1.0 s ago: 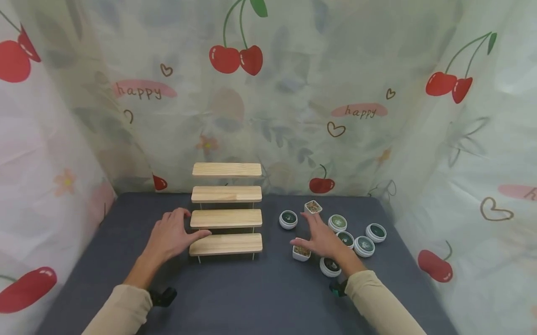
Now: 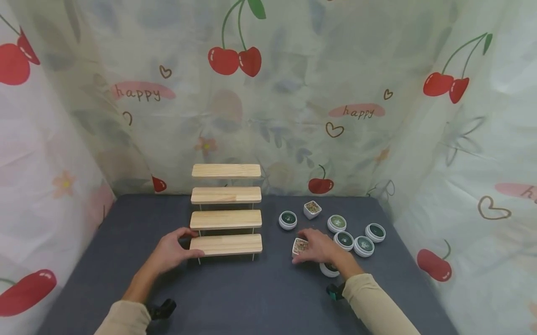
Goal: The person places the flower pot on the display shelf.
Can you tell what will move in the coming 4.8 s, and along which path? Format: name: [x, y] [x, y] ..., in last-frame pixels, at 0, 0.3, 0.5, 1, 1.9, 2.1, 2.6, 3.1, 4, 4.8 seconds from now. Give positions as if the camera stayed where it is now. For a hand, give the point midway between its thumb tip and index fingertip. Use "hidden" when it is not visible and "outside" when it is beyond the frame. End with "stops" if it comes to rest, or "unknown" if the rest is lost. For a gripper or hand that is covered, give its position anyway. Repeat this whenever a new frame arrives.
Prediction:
square white pot with pebbles: [300, 248] [301, 249] [302, 248] [300, 236] [285, 203] [279, 194] [258, 174] [237, 161] [211, 158] [209, 159]
right hand: [294, 243] [298, 248] [299, 248] [298, 235] [285, 203] [279, 194] [259, 174] [240, 162] [214, 156] [218, 154]

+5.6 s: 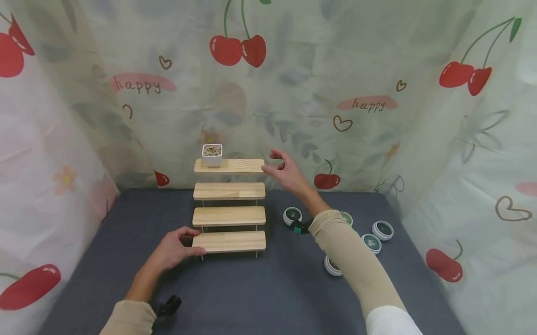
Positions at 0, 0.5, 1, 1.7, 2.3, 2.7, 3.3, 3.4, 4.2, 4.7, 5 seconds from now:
round white pot with dark green plant: [292, 216] [292, 216] [292, 216] [292, 216] [293, 214] [294, 202] [286, 170] [282, 166] [251, 148] [247, 152] [246, 155]
right hand: [266, 158] [291, 181] [295, 200] [292, 211] [291, 211] [292, 200] [284, 169] [281, 165] [251, 148] [248, 150] [247, 153]

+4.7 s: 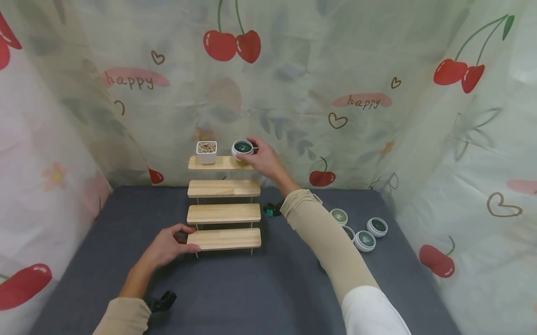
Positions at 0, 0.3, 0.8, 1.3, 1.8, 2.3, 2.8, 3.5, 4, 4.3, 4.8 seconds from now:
square white pot with pebbles: [313, 201] [313, 201] [313, 201] [313, 201] [313, 201] [313, 201] [313, 201] [311, 201] [307, 193] [302, 185] [283, 174]
right hand: [243, 148] [242, 150] [248, 147] [270, 151] [299, 163] [309, 184] [309, 191] [310, 201] [304, 191] [299, 183] [281, 174]

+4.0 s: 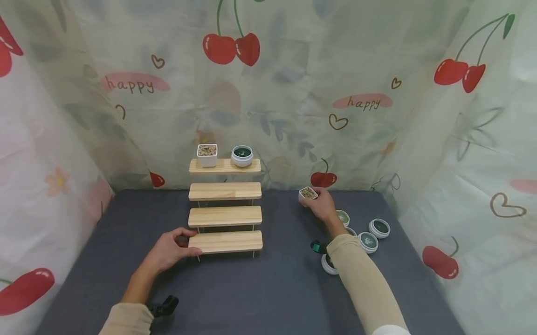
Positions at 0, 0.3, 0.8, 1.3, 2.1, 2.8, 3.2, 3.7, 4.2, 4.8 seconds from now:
square white pot with pebbles: [308, 195] [302, 187] [284, 176] [251, 175] [211, 182] [207, 184] stops
right hand: [305, 193] [300, 185] [282, 176] [252, 176] [213, 180] [210, 181] [212, 180] [221, 182] [255, 184] [306, 187]

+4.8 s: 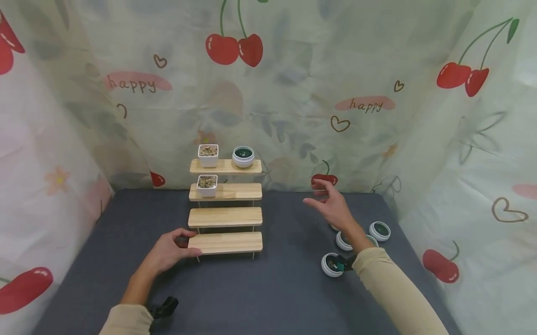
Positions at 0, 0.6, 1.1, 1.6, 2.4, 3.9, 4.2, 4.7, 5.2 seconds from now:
round white pot with light green plant: [340, 221] [340, 221] [340, 221] [340, 221] [335, 209] [256, 181] [246, 180] [241, 182] [240, 184]
right hand: [307, 189] [332, 204] [336, 210] [336, 217] [333, 205] [256, 180] [248, 179] [242, 179] [241, 181]

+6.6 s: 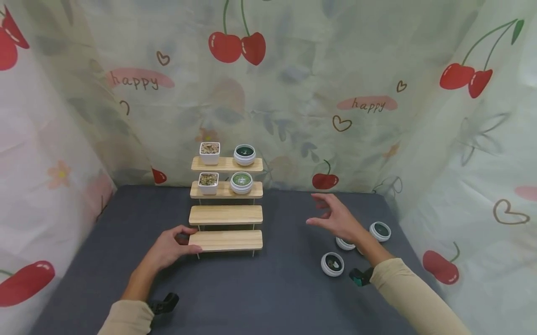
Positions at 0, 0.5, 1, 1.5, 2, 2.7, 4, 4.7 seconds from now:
round white pot with dark purple plant: [332, 264] [332, 264] [332, 264] [333, 263] [328, 248] [312, 208] [225, 210] [208, 209]
right hand: [308, 206] [322, 232] [324, 252] [324, 260] [320, 244] [308, 206] [227, 209] [211, 208]

